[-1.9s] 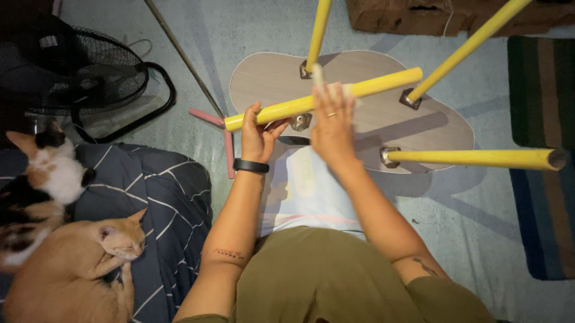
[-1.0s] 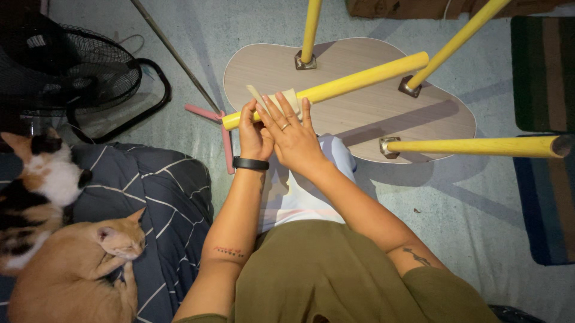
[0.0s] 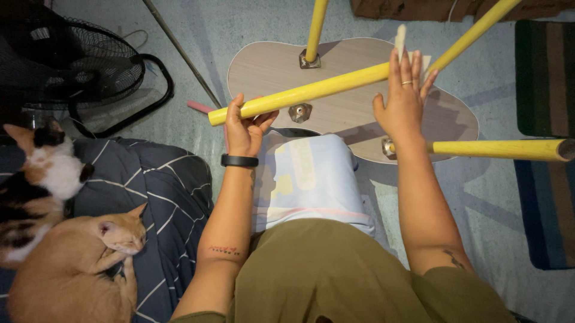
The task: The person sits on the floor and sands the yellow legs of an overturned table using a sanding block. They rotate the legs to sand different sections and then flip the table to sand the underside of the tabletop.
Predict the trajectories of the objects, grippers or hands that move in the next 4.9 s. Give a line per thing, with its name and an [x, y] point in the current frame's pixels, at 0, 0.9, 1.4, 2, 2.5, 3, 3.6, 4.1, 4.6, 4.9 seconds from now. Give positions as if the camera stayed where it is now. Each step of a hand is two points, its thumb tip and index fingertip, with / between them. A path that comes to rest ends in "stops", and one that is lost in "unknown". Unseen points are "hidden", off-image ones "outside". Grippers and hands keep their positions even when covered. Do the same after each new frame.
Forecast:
detached yellow table leg: [314, 91] [328, 87] [331, 85] [317, 86] [321, 83] [327, 79] [332, 77] [322, 81] stops
folded cream sandpaper: [410, 59] [304, 92] [276, 98] [355, 68] [390, 51] [310, 82] [280, 93] [327, 74] [403, 40] [405, 40]
left hand: [238, 97]/[256, 100] [253, 98]/[271, 99] [251, 100]/[259, 101] [241, 99]/[262, 100] [244, 100]/[265, 101] [251, 97]/[272, 96] [247, 92]/[263, 92] [237, 94]/[259, 97] [228, 94]/[249, 97] [231, 96]/[251, 98]
right hand: [377, 96]/[397, 50] [297, 126]/[285, 93] [278, 134]/[259, 104] [348, 102]/[339, 65] [371, 88]/[374, 45] [308, 117]/[293, 82] [282, 125]/[263, 99] [325, 111]/[309, 76] [382, 80]/[385, 33] [384, 80]/[390, 32]

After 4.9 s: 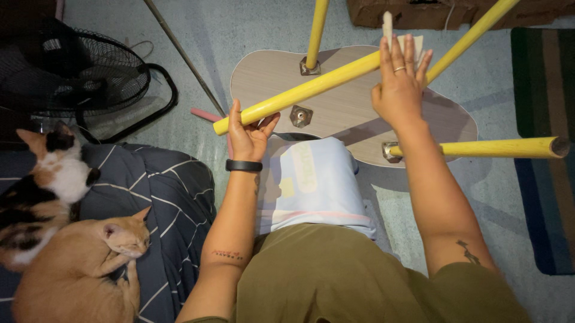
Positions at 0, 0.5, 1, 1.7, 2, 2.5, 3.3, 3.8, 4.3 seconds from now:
detached yellow table leg: [317, 86] [324, 84] [326, 81] [315, 86] [308, 87] [316, 86] [330, 83] [326, 87] [305, 89]
folded cream sandpaper: [402, 47] [317, 82] [273, 100] [334, 75] [383, 52] [381, 53] [276, 101] [286, 98] [370, 59]
left hand: [233, 103]/[253, 105] [245, 101]/[266, 103] [245, 99]/[259, 95] [230, 101]/[254, 105] [225, 101]/[251, 104] [234, 100]/[256, 102] [247, 100]/[261, 97] [242, 100]/[262, 102] [223, 102]/[248, 104]
right hand: [382, 85]/[386, 39] [313, 119]/[299, 85] [277, 135]/[255, 106] [332, 109]/[316, 75] [369, 87]/[366, 45] [365, 91]/[366, 47] [276, 136]/[258, 108] [292, 134]/[268, 105] [358, 96]/[351, 56]

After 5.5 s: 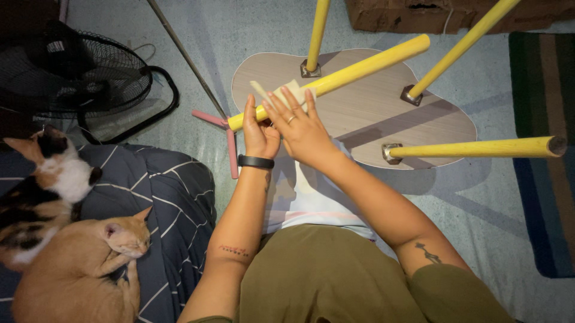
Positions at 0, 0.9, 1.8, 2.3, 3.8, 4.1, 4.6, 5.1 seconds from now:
detached yellow table leg: [329, 83] [313, 92] [312, 89] [328, 89] [311, 92] [314, 91] [318, 91] [325, 87]
folded cream sandpaper: [282, 96] [334, 79] [351, 68] [282, 103] [395, 52] [398, 52] [319, 82] [277, 103]
left hand: [248, 99]/[264, 98] [233, 105]/[253, 108] [233, 102]/[253, 104] [249, 102]/[266, 103] [226, 101]/[256, 108] [245, 107]/[254, 110] [256, 106]/[266, 107] [252, 102]/[262, 102]
right hand: [284, 132]/[266, 102] [331, 113]/[318, 79] [339, 105]/[336, 64] [279, 140]/[264, 110] [375, 83]/[377, 50] [385, 76]/[380, 54] [313, 114]/[304, 83] [281, 135]/[260, 110]

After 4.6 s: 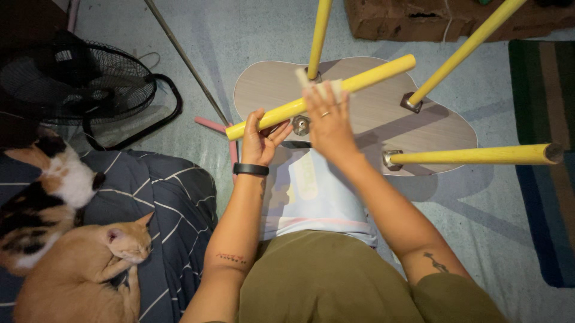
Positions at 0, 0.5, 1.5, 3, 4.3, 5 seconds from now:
detached yellow table leg: [321, 98] [328, 94] [315, 97] [323, 145] [337, 95] [323, 102]
folded cream sandpaper: [322, 90] [280, 110] [365, 74] [244, 131] [390, 62] [274, 114]
left hand: [260, 112]/[270, 114] [256, 108]/[265, 109] [246, 110]/[265, 115] [332, 158]/[330, 154] [284, 108]/[292, 102] [250, 115]/[260, 115]
right hand: [316, 121]/[307, 91] [284, 141]/[263, 116] [354, 107]/[350, 70] [275, 169]/[236, 143] [362, 73]/[395, 49] [266, 145]/[257, 120]

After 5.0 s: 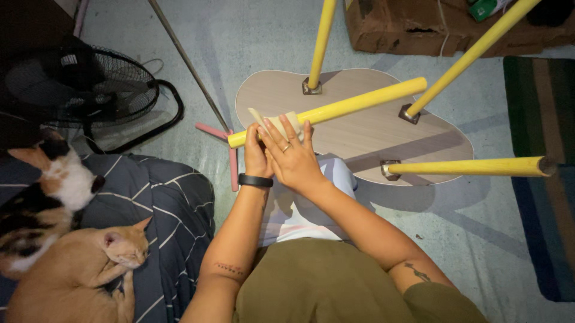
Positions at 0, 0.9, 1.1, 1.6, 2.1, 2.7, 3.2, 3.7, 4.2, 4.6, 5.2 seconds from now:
detached yellow table leg: [327, 112] [309, 114] [308, 114] [312, 111] [317, 110] [328, 112] [315, 114] [311, 113] [307, 114] [313, 112] [325, 104]
folded cream sandpaper: [279, 124] [358, 94] [388, 83] [399, 76] [326, 101] [283, 121] [344, 100] [399, 79] [385, 82] [331, 100] [281, 118]
left hand: [254, 123]/[264, 124] [239, 124]/[256, 125] [236, 124]/[253, 125] [237, 125]/[253, 125] [249, 123]/[265, 125] [257, 122]/[264, 121] [245, 126]/[261, 127] [234, 128]/[251, 129] [235, 128]/[251, 128] [245, 126]/[261, 126] [253, 126]/[260, 122]
right hand: [270, 155]/[262, 129] [329, 126]/[344, 92] [354, 111]/[375, 79] [361, 101]/[387, 69] [301, 136]/[312, 103] [283, 154]/[266, 126] [335, 132]/[331, 99] [372, 113]/[386, 73] [361, 116]/[374, 78] [319, 134]/[318, 101] [282, 152]/[264, 123]

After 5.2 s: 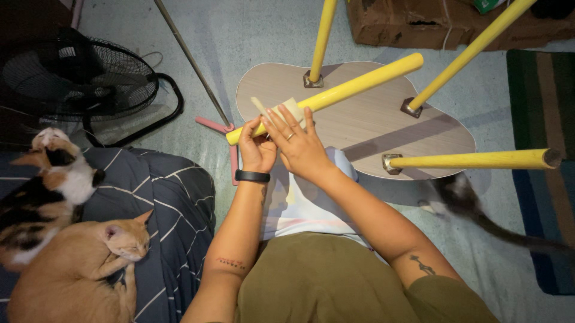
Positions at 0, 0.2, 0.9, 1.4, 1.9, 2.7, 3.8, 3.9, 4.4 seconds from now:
detached yellow table leg: [325, 99] [321, 101] [308, 106] [310, 106] [312, 104] [326, 96] [322, 99] stops
folded cream sandpaper: [281, 112] [295, 105] [397, 70] [395, 73] [336, 91] [290, 112] [420, 56] [414, 58] [342, 87]
left hand: [253, 121]/[260, 117] [248, 123]/[260, 115] [233, 125]/[245, 117] [236, 124]/[249, 117] [247, 123]/[258, 118] [246, 116]/[266, 118] [236, 117]/[254, 121] [236, 117]/[255, 120] [242, 115]/[267, 118]
right hand: [283, 147]/[264, 118] [295, 140]/[281, 109] [371, 105]/[386, 65] [369, 108]/[384, 68] [326, 125]/[324, 90] [294, 148]/[276, 118] [379, 93]/[410, 53] [376, 96]/[404, 56] [329, 122]/[329, 87]

